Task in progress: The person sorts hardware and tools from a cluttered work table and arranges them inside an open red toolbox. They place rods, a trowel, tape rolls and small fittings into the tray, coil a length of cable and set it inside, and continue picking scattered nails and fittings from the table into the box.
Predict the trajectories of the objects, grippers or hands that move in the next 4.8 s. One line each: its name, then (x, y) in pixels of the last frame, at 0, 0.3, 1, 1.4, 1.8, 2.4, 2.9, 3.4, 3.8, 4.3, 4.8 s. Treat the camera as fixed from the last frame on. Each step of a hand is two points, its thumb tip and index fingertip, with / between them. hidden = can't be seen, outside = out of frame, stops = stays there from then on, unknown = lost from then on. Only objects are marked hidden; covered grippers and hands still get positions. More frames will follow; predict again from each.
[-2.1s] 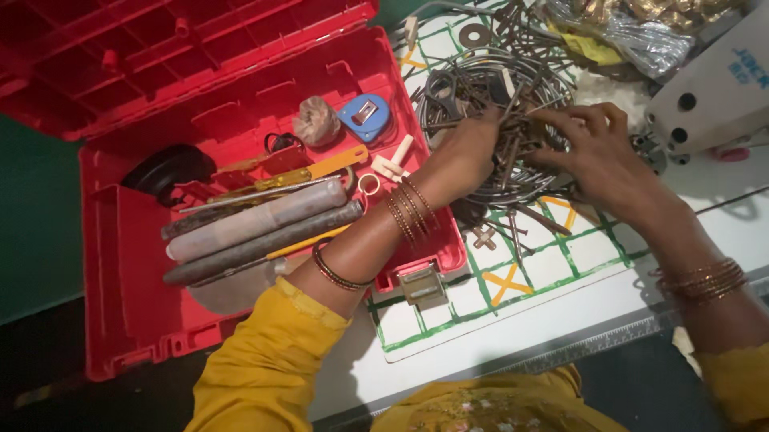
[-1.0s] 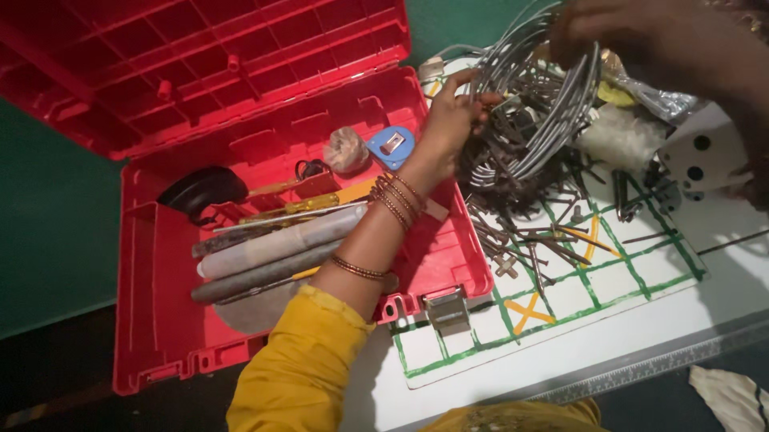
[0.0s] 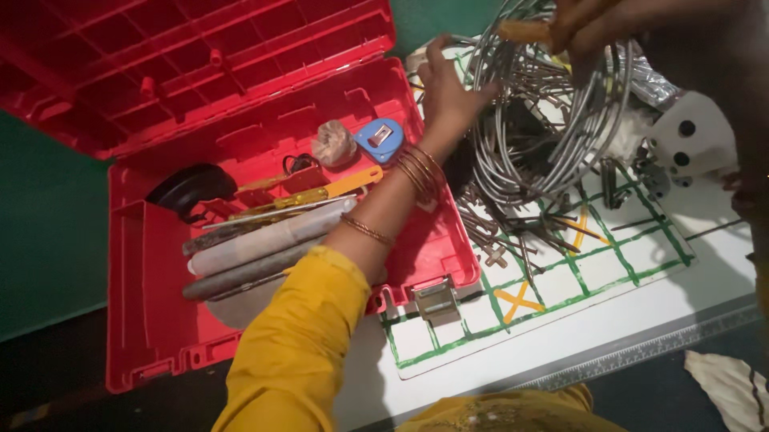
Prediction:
coil of grey cable: (550, 102) (545, 102) (524, 78) (535, 86) (538, 77) (539, 76) (535, 78) (532, 74) (545, 80) (540, 65) (517, 65)
yellow-handled screwdriver: (525, 31) (519, 48) (487, 104) stops
left hand: (498, 93)/(453, 46) (485, 71)/(481, 57) (456, 27)/outside (526, 33)/(508, 11) (458, 41)/(454, 42) (506, 14)/outside (511, 11)/outside unknown
right hand: (587, 51)/(580, 58) (597, 57)/(584, 65) (590, 63)/(579, 36) (571, 45)/(563, 31) outside/(677, 11) (581, 40)/(594, 19) (582, 37)/(590, 16) (593, 25)/(594, 23) (621, 11)/(620, 22) (648, 1)/(636, 17) outside/(632, 15)

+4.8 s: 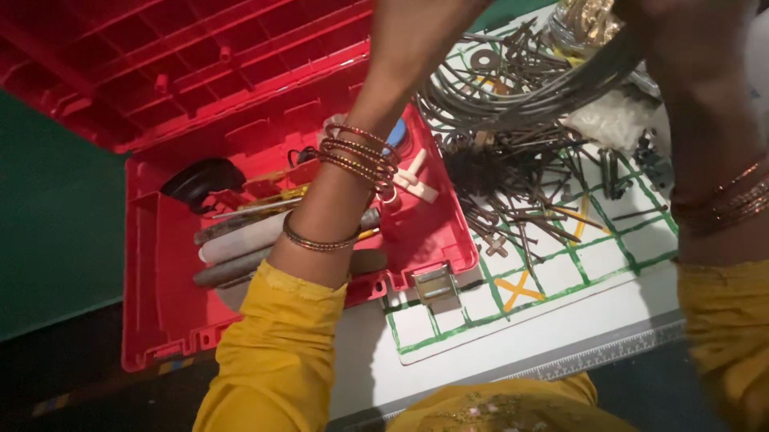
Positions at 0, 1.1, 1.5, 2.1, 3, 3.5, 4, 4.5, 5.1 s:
coil of grey cable: (529, 54) (314, 133) (315, 160) (322, 157) (319, 157) (328, 154) stops
right hand: outside/(649, 1) (367, 105)/(364, 84) (368, 135)/(368, 111) (380, 132)/(370, 89) (418, 108)/(412, 75) (476, 164)/(461, 136) (473, 191)/(454, 172) (463, 187)/(452, 165) (464, 170)/(452, 150)

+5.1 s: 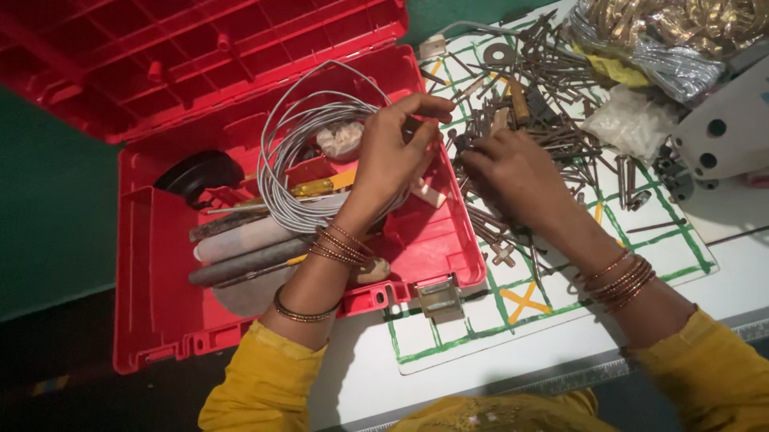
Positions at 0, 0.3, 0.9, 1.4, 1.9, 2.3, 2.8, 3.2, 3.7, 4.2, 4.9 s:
metal ring-shaped spanner: hidden (492, 136) (432, 192) (429, 212) (427, 232) (425, 246) stops
left hand: (433, 123)/(447, 107) (434, 122)/(448, 105) (429, 172)/(438, 175) (425, 211)/(432, 204) (434, 216)/(434, 217) (452, 178)/(455, 174) (525, 146)/(526, 113) (504, 96)/(476, 70) (488, 85)/(468, 69) (500, 102)/(475, 72) (515, 106)/(516, 74)
right hand: (476, 176)/(464, 155) (516, 146)/(501, 121) (463, 209)/(437, 190) (444, 258)/(427, 244) (459, 240)/(444, 224) (518, 191)/(525, 132) (525, 186)/(517, 139) (517, 164)/(516, 135) (514, 113)/(514, 96) (501, 120)/(506, 108) (540, 109)/(529, 91)

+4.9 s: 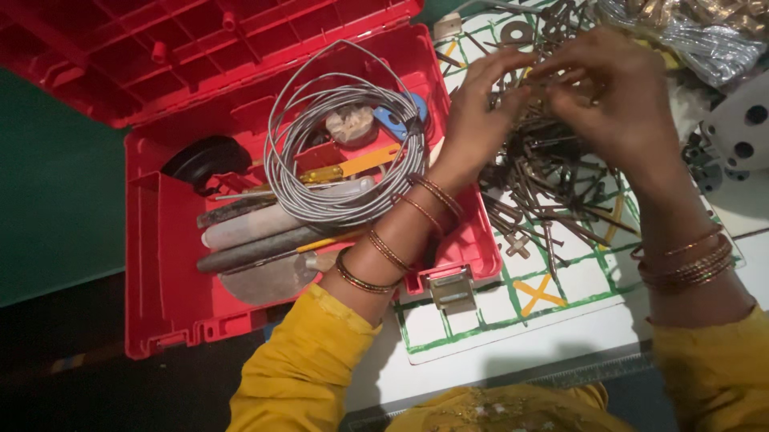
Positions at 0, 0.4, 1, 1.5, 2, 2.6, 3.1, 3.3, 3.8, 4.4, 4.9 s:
yellow-handled screwdriver: (541, 82) (503, 83) (348, 150) (335, 167) (306, 179) (321, 179) (336, 179) stops
bunch of metal nails and bolts: hidden hidden hidden hidden hidden hidden hidden hidden (539, 114) (524, 102) (519, 93)
left hand: (529, 90)/(531, 55) (488, 98)/(491, 76) (254, 150)/(247, 135) (283, 173)/(251, 132) (284, 175)/(265, 139) (357, 141)/(352, 112) (525, 111)/(519, 44) (527, 88)/(508, 42) (529, 117)/(537, 72) (526, 113)/(545, 105) (525, 103)/(544, 92)
right hand: (556, 91)/(545, 72) (529, 81)/(527, 62) (383, 156)/(377, 145) (373, 160)/(354, 149) (345, 180)/(325, 172) (466, 134)/(461, 114) (522, 206)/(518, 162) (531, 190)/(521, 161) (547, 140)/(540, 123) (550, 113)/(555, 91) (510, 200)/(525, 161)

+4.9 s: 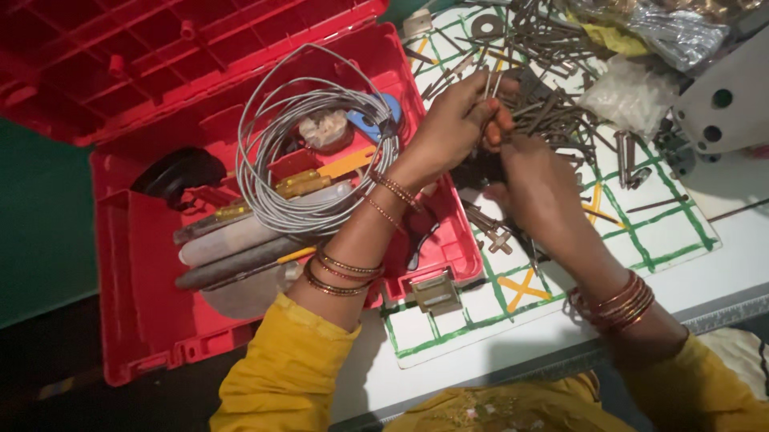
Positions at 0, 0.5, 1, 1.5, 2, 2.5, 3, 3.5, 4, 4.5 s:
bunch of metal nails and bolts: (491, 89) (486, 87) (502, 96) (506, 99) (479, 102) (478, 114) (478, 110) (490, 113) (487, 109) (487, 102)
left hand: (498, 99)/(517, 86) (490, 96)/(505, 80) (503, 70)/(533, 89) (514, 88)/(536, 102) (484, 70)/(498, 79) (488, 76)/(491, 95) (475, 67)/(483, 83) (492, 69)/(513, 93) (485, 81)/(505, 92) (499, 87)/(514, 102)
right hand: (489, 196)/(503, 157) (513, 159)/(510, 122) (513, 107)/(514, 80) (519, 98)/(525, 37) (485, 206)/(486, 161) (494, 178)/(493, 153) (534, 131)/(547, 112) (517, 105)/(525, 92) (502, 85)/(510, 75) (488, 104)/(487, 20)

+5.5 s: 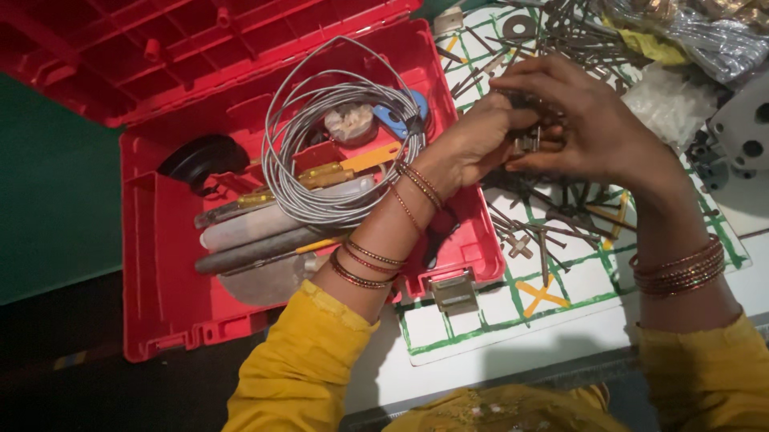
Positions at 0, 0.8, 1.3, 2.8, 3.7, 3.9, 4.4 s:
bunch of metal nails and bolts: (524, 130) (402, 141) (205, 188) (171, 179) hidden hidden hidden
left hand: (534, 116)/(550, 109) (410, 114)/(424, 124) (227, 199)/(240, 199) (181, 176)/(160, 144) (490, 57)/(495, 64) (468, 51)/(500, 66) (481, 62)/(500, 59)
right hand: (514, 171)/(494, 86) (404, 181)/(367, 89) (228, 219)/(196, 170) (191, 198)/(166, 162) (507, 194)/(509, 112) (504, 185)/(507, 119) (521, 152)/(513, 135)

